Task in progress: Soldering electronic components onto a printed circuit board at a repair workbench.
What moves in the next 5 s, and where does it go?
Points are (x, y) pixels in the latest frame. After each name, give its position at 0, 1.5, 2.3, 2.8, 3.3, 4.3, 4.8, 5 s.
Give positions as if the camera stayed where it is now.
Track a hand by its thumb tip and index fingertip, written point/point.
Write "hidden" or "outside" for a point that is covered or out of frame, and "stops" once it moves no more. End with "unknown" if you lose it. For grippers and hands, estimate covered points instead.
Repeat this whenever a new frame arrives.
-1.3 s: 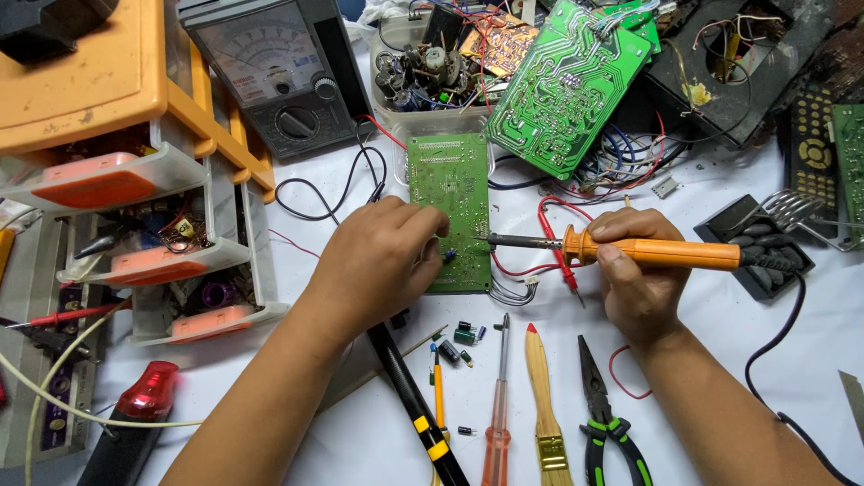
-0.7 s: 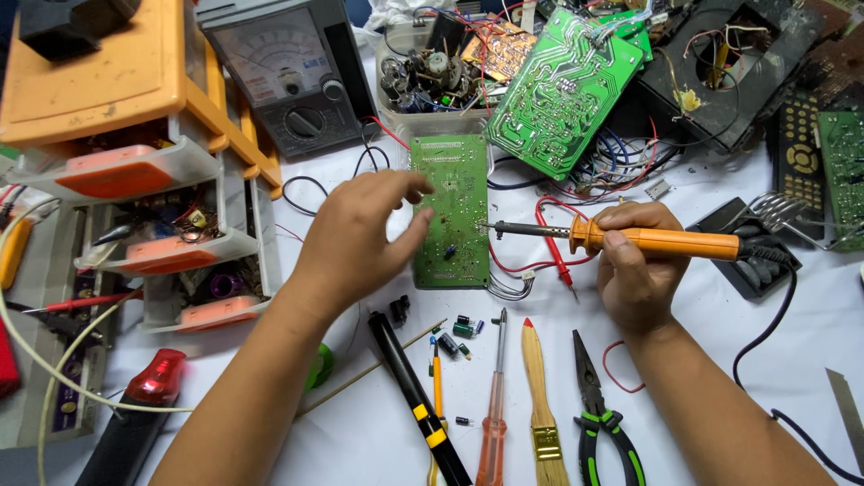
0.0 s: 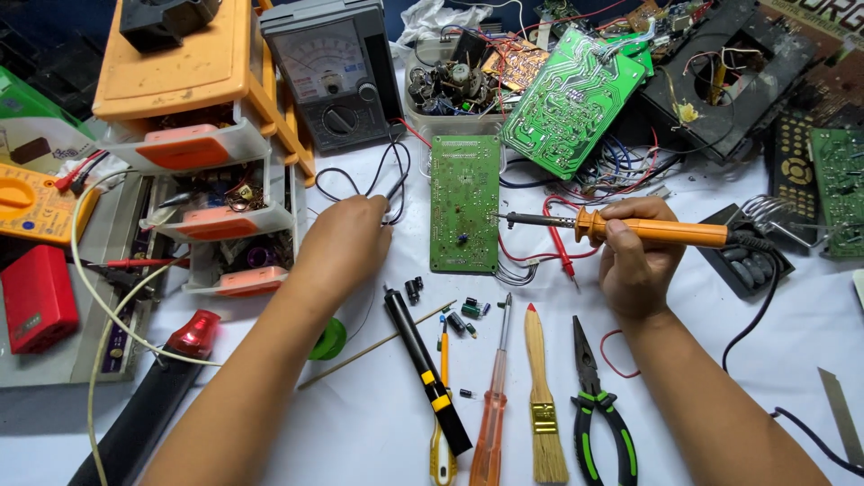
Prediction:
orange-handled soldering iron: (616, 228) (600, 231) (600, 224) (598, 225) (591, 233) stops
left hand: (380, 232)/(381, 214) (400, 193)/(436, 188) (430, 190)/(415, 221) (441, 216)/(453, 211) (451, 244)/(451, 230) stops
right hand: (614, 222)/(619, 219) (595, 226)/(595, 224) (601, 218)/(601, 219) (595, 221)/(596, 218) (587, 230)/(588, 222) stops

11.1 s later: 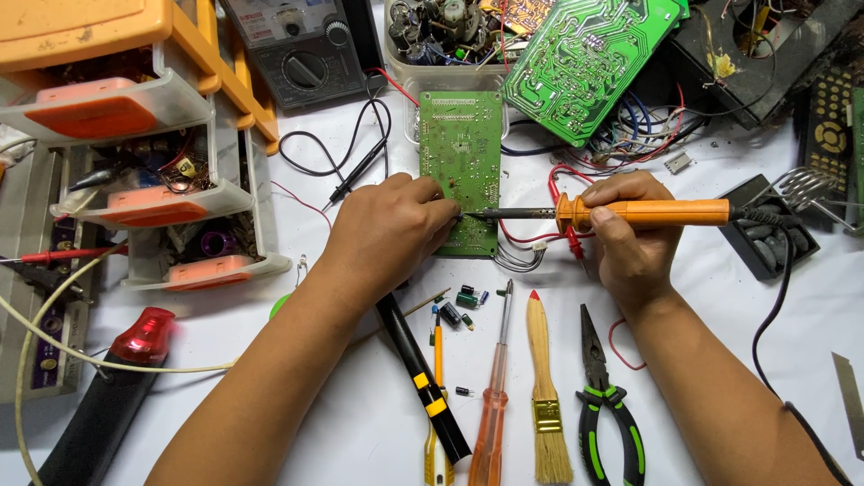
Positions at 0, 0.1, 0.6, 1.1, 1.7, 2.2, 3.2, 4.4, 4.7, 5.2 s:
left hand: (443, 218)/(445, 214) (443, 219)/(447, 214) (442, 220)/(448, 213) (443, 218)/(447, 215) (420, 184)/(427, 171) (422, 178)/(432, 172) (434, 193)/(432, 189) (439, 196)/(431, 195) stops

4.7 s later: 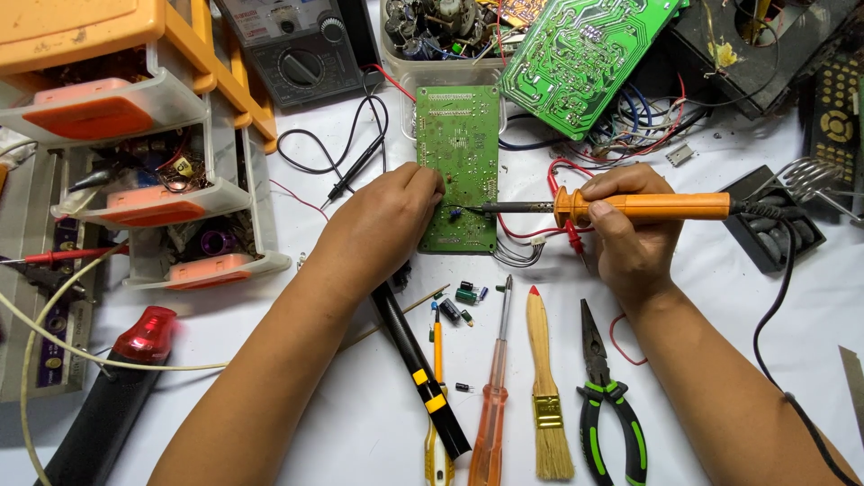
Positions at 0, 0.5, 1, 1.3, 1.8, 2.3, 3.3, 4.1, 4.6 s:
left hand: (438, 193)/(427, 193) (437, 191)/(429, 189) (440, 190)/(430, 194) (440, 191)/(430, 194) (423, 181)/(430, 179) (429, 198)/(433, 197) (434, 199)/(435, 195) (424, 188)/(424, 185) (424, 187)/(424, 184)

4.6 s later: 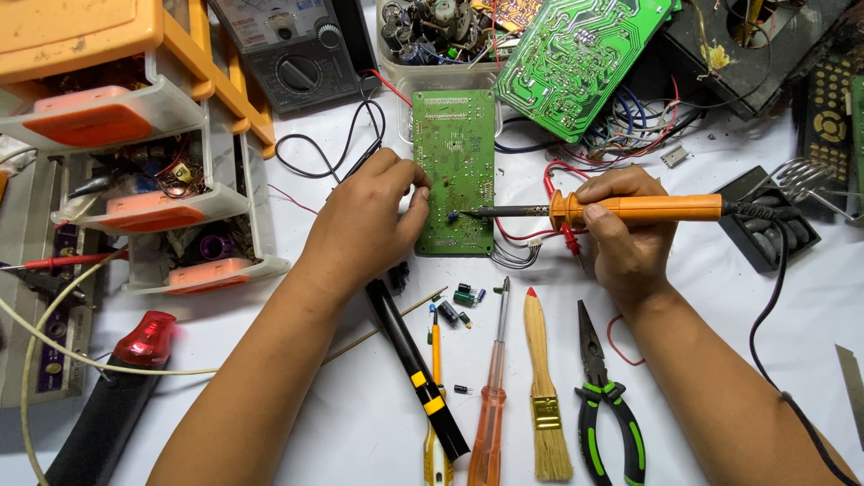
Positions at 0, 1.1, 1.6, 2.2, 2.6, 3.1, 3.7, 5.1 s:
orange-handled soldering iron: (599, 209) (599, 208) (599, 208) (603, 208) (605, 207) (612, 202) (614, 199) (639, 187)
left hand: (421, 191)/(420, 187) (420, 192)/(420, 188) (419, 191)/(420, 189) (416, 187)/(418, 186) (408, 185)/(410, 181) (424, 198)/(425, 189) (435, 228)/(437, 215) (385, 171)/(391, 157)
right hand: (597, 206)/(598, 197) (597, 204)/(597, 198) (595, 205)/(597, 196) (601, 200)/(600, 193) (602, 200)/(602, 194) (615, 195)/(614, 191) (614, 194)/(614, 188) (644, 181)/(646, 176)

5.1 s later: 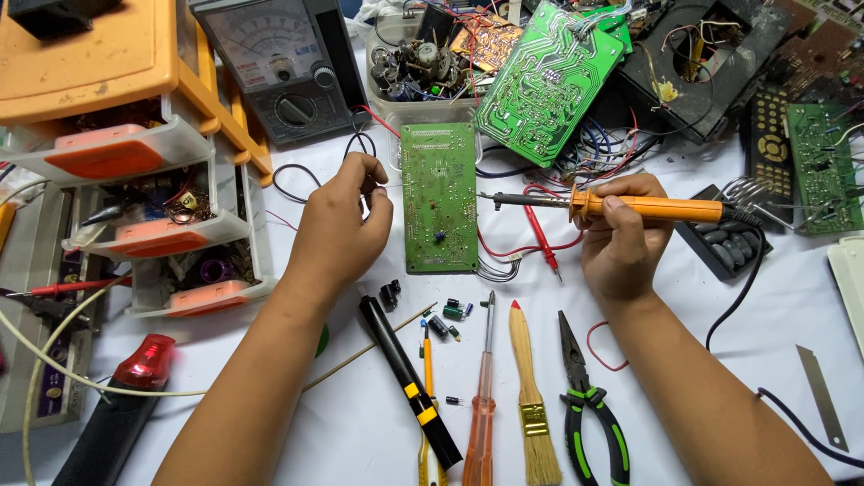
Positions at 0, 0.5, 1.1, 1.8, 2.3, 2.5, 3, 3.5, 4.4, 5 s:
orange-handled soldering iron: (605, 205) (604, 203) (599, 204) (598, 205) (598, 205) (602, 202) (588, 217) (584, 219) (585, 219) (578, 223)
thin solder wire: hidden (365, 166) (362, 169) (381, 171) (388, 181) (417, 203) (415, 206) (427, 224) hidden hidden
left hand: (377, 196)/(382, 183) (363, 182)/(371, 158) (361, 181)/(368, 168) (375, 178)/(375, 187) (383, 186)/(383, 194) (404, 210)/(403, 211) (403, 217)/(403, 213) (415, 227)/(411, 227) (419, 245)/(408, 249) (420, 252)/(417, 258)
right hand: (608, 200)/(610, 195) (610, 195)/(611, 192) (606, 197)/(608, 193) (604, 199)/(605, 196) (606, 199)/(606, 194) (609, 196)/(607, 191) (590, 212)/(590, 208) (587, 215)/(587, 210) (588, 215)/(589, 208) (577, 219)/(580, 214)

